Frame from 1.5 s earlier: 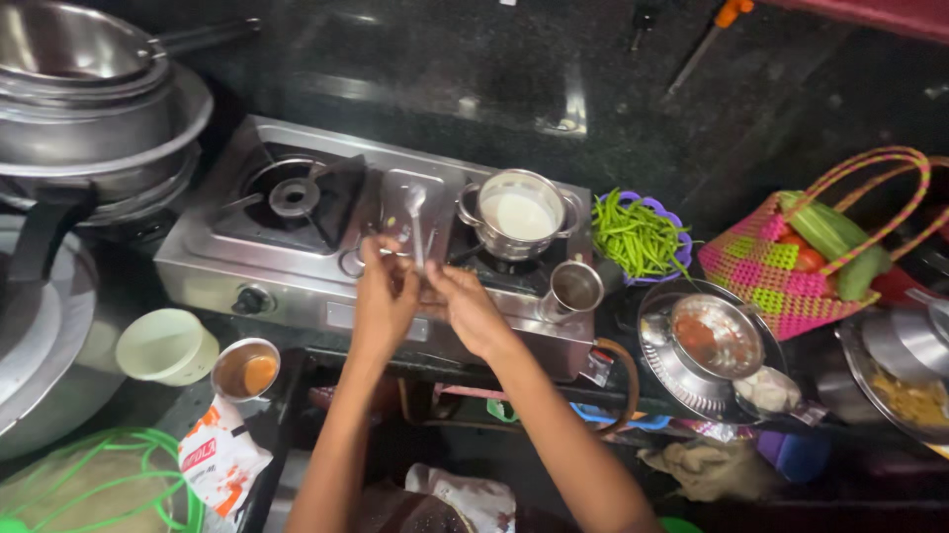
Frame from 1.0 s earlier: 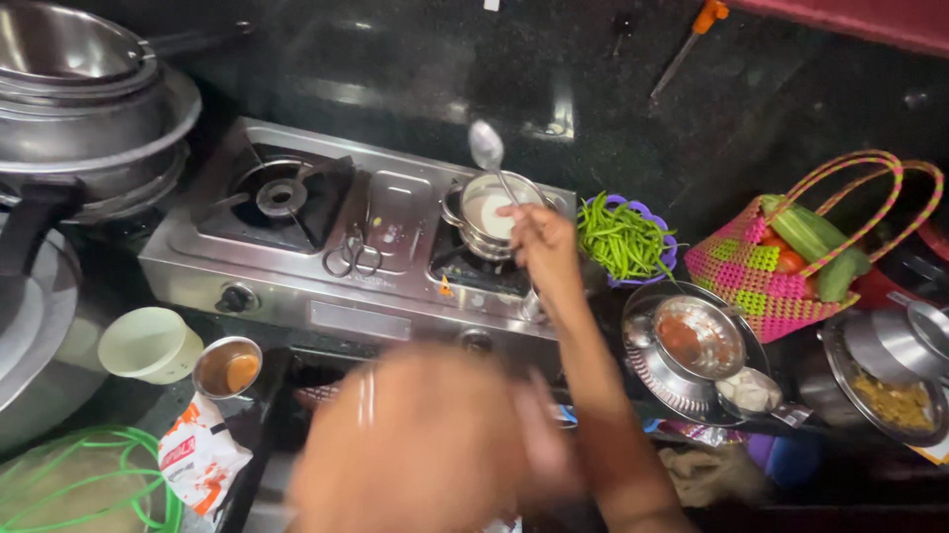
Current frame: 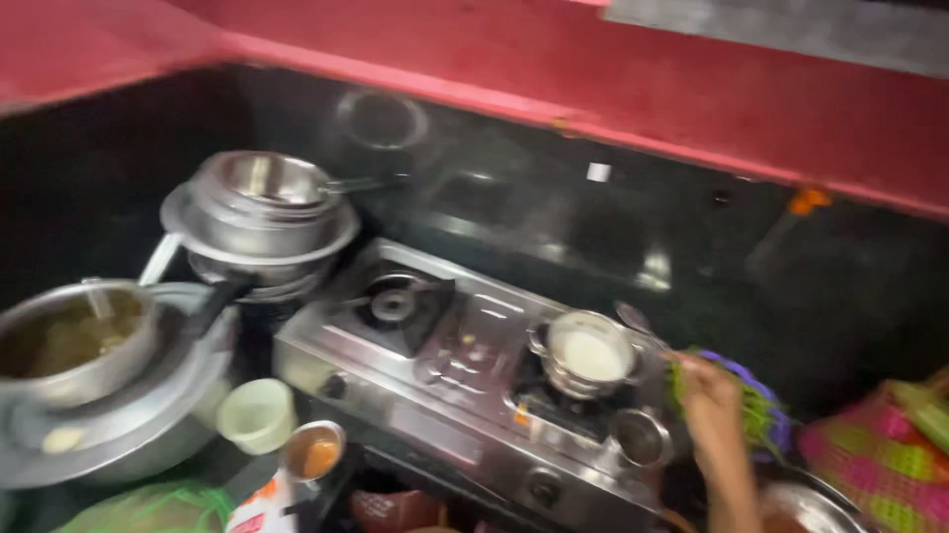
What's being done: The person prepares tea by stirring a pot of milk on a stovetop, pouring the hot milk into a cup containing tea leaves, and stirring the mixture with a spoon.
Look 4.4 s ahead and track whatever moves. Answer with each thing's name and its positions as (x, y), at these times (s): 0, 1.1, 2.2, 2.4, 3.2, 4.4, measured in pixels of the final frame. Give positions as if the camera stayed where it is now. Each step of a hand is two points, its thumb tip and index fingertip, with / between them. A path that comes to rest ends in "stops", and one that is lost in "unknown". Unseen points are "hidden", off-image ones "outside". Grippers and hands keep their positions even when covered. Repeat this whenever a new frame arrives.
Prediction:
steel spoon: (649, 335) (669, 376) (629, 364) (627, 383) (679, 370) (668, 368)
left hand: (599, 427)/(587, 393) (592, 371)/(573, 346) (553, 399)/(541, 372) (548, 399)/(537, 373) (557, 400)/(539, 377) (575, 408)/(541, 380)
right hand: (703, 363)/(688, 360) (682, 374)/(677, 367) (634, 371)/(628, 365) (622, 390)/(621, 379) (690, 376)/(688, 365) (676, 386)/(683, 385)

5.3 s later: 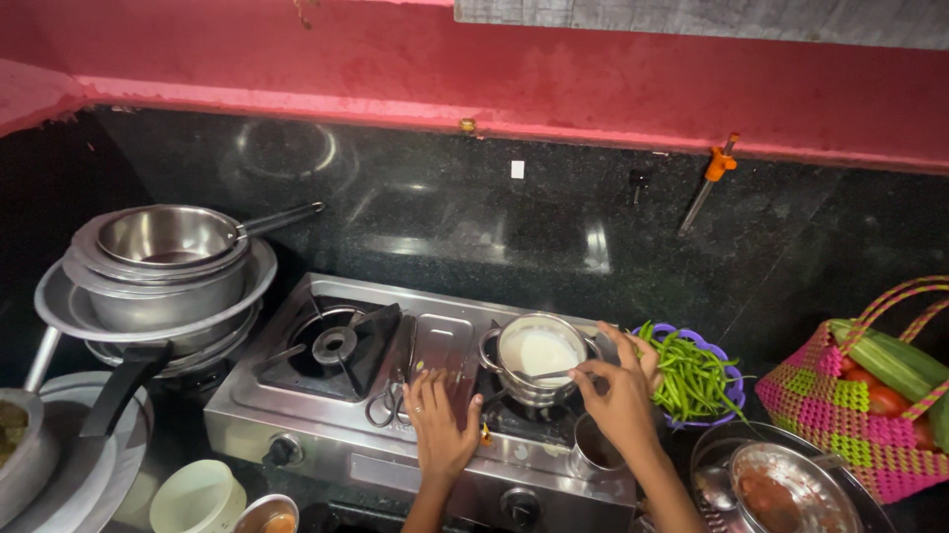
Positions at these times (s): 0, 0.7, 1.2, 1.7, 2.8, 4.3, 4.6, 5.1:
steel spoon: (552, 375) (548, 374) (563, 366) (553, 382) (563, 353) (566, 350) (544, 373) (543, 369)
right hand: (571, 379)/(576, 375) (566, 385)/(570, 383) (584, 375)/(589, 371) (580, 388)/(585, 383) (576, 365)/(578, 361) (582, 358)/(583, 354) (567, 383)/(568, 380) (565, 374)/(571, 369)

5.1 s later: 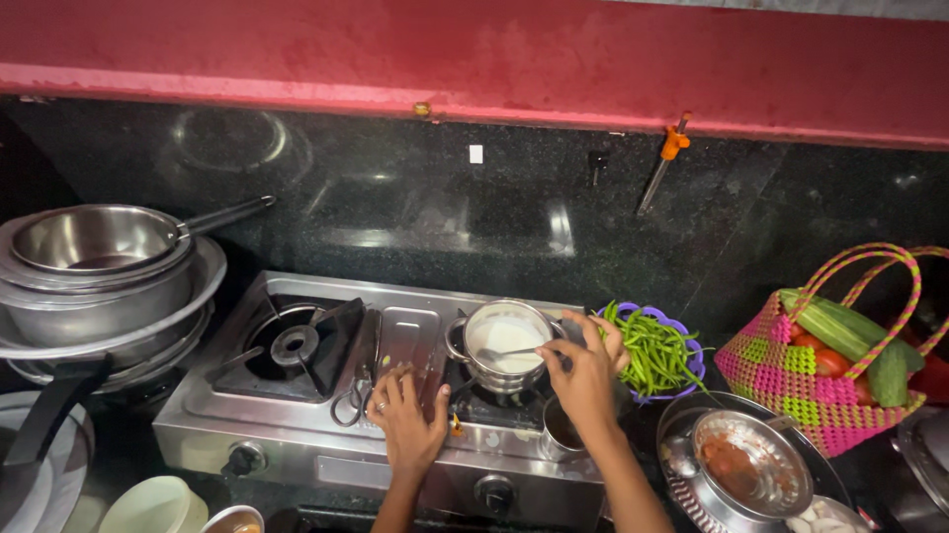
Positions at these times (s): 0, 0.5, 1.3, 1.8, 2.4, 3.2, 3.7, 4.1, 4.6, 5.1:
steel spoon: (515, 352) (531, 359) (532, 341) (513, 358) (541, 333) (518, 354) (535, 336) (506, 359) (540, 341) (504, 371)
right hand: (537, 355)/(543, 350) (536, 368)/(543, 368) (540, 354)/(549, 352) (540, 363)/(545, 357) (558, 349)/(564, 347) (537, 361)/(542, 360) (548, 349)/(550, 346) (530, 364)/(535, 362) (553, 354)/(559, 353) (514, 378)/(520, 378)

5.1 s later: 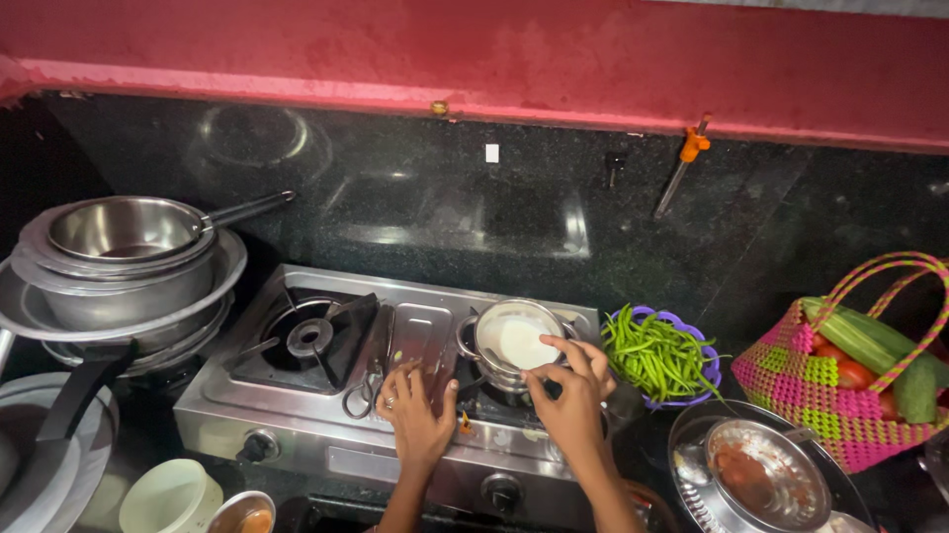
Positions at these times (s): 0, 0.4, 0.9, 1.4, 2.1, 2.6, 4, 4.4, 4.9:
steel spoon: (515, 372) (535, 356) (562, 356) (571, 358) (579, 361) stops
right hand: (524, 378)/(530, 379) (554, 369)/(559, 368) (597, 391)/(603, 385) (613, 395)/(619, 390) (622, 399)/(628, 393) (620, 407)/(626, 400) stops

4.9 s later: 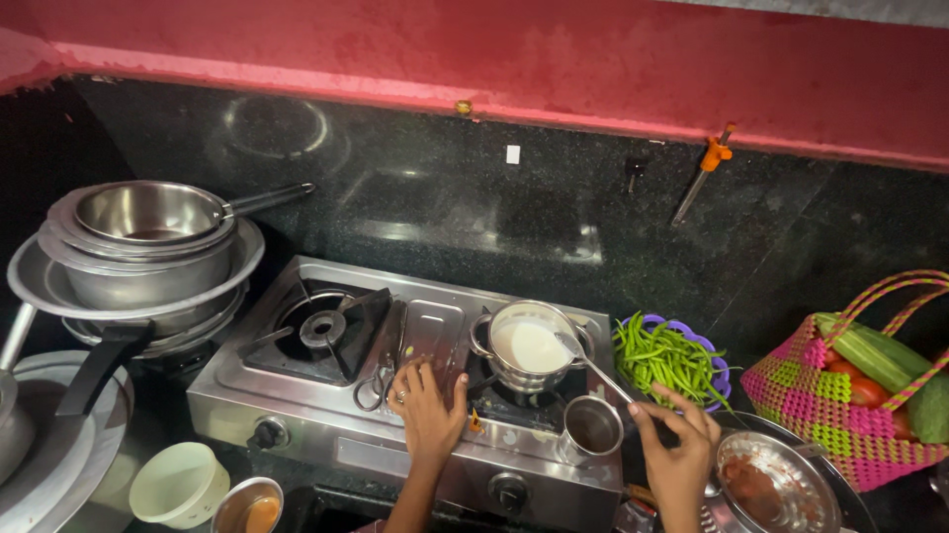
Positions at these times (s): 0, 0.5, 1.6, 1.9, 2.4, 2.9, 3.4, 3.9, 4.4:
steel spoon: (595, 369) (566, 342) (551, 339) (536, 362) (560, 337) (549, 358) (524, 358) (550, 348) (544, 357)
right hand: (635, 411)/(639, 405) (575, 352)/(580, 351) (565, 350)/(568, 347) (564, 364)/(565, 361) (578, 345)/(579, 343) (584, 359)/(585, 355) (554, 369)/(553, 367) (579, 355)/(584, 353) (560, 367)/(568, 369)

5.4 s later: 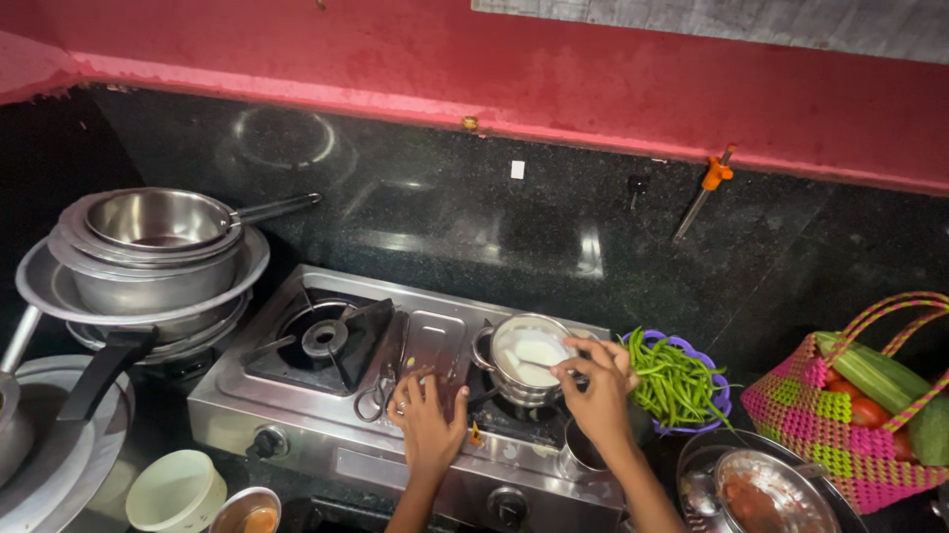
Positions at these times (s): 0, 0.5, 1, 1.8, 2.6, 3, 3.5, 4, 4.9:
steel spoon: (535, 364) (534, 368) (548, 370) (564, 359) (546, 371) (541, 367) (513, 384) (551, 363) (568, 359)
left hand: (464, 390)/(436, 377) (463, 390)/(436, 376) (462, 390)/(436, 376) (464, 389)/(435, 376) (462, 391)/(432, 374) (446, 392)/(431, 383) (442, 397)/(431, 384) (449, 397)/(434, 382) (465, 403)/(440, 390)
right hand: (554, 373)/(557, 371) (563, 366)/(569, 368) (559, 381)/(566, 383) (581, 369)/(587, 369) (575, 373)/(578, 371) (548, 385)/(554, 386) (517, 390)/(523, 391) (558, 378)/(563, 377) (585, 374)/(590, 372)

